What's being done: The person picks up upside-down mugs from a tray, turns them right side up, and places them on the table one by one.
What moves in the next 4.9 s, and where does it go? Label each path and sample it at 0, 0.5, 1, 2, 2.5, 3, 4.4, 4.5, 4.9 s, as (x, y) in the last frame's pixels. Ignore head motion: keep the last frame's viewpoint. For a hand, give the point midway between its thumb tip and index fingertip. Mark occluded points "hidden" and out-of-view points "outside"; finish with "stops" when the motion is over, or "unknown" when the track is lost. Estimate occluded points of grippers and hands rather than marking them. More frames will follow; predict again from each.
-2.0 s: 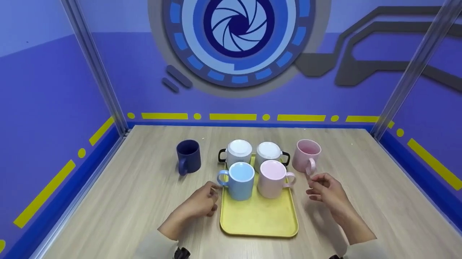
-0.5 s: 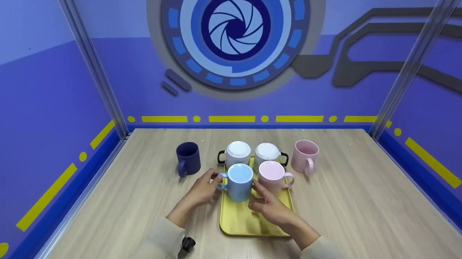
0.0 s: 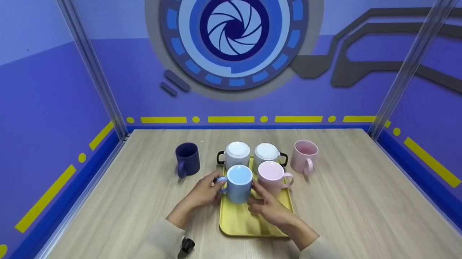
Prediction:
light blue mug: (239, 183) (241, 183) (244, 187) (261, 204) (262, 205) (263, 204) stops
left hand: (228, 184) (229, 186) (231, 191) (244, 203) (245, 202) (247, 198) (247, 213) stops
right hand: (253, 195) (256, 195) (260, 194) (262, 202) (262, 202) (263, 198) (274, 184) (275, 183) (278, 184)

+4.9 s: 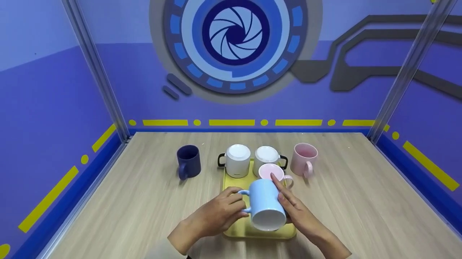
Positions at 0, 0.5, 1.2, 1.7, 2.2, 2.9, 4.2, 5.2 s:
light blue mug: (266, 205) (263, 203) (263, 199) (263, 201) (262, 202) (262, 202) (258, 204) (226, 183)
left hand: (248, 215) (245, 207) (245, 202) (245, 202) (248, 200) (248, 200) (243, 204) (215, 193)
right hand: (278, 186) (277, 191) (272, 204) (269, 207) (268, 207) (268, 210) (294, 212) (295, 216)

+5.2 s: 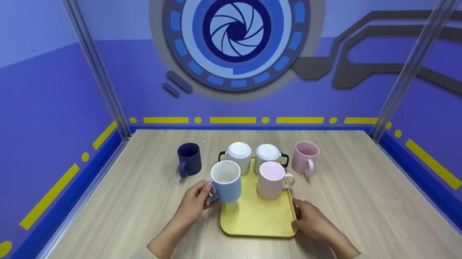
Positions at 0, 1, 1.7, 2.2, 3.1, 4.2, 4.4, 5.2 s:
light blue mug: (227, 181) (203, 177) (203, 175) stops
left hand: (216, 191) (203, 189) (206, 186) (207, 184) (206, 187) (227, 202) (235, 200) (260, 186)
right hand: (296, 214) (293, 215) (295, 214) (294, 215) (294, 215) (296, 208) (297, 203) (295, 178)

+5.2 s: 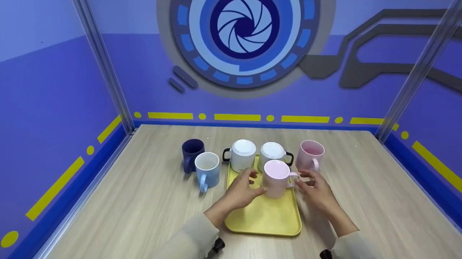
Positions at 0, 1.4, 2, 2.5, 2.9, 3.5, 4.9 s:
pink mug: (275, 178) (275, 178) (270, 189) (265, 201) (265, 203) (267, 203) (270, 208)
left hand: (264, 184) (272, 180) (269, 192) (265, 205) (264, 204) (264, 208) (268, 206)
right hand: (299, 177) (291, 176) (288, 186) (284, 198) (284, 198) (286, 194) (289, 200)

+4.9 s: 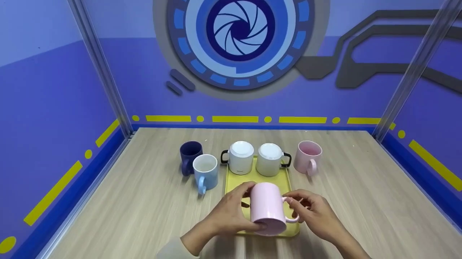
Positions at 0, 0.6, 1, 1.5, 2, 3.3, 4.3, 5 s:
left hand: (266, 207) (263, 201) (262, 201) (263, 194) (269, 211) (265, 214) (228, 201) (226, 203)
right hand: (287, 201) (288, 215) (289, 213) (288, 211) (289, 208) (287, 208) (290, 209) (294, 206)

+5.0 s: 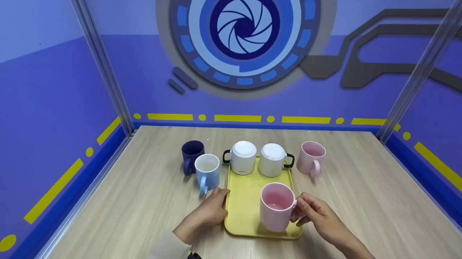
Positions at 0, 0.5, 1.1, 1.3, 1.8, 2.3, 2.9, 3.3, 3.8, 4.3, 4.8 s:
pink mug: (276, 206) (298, 194) (332, 185) (339, 182) (344, 172) (342, 168) (338, 163) stops
right hand: (298, 208) (319, 197) (351, 191) (356, 191) (355, 183) (350, 176) (345, 172) (344, 172) (342, 170) stops

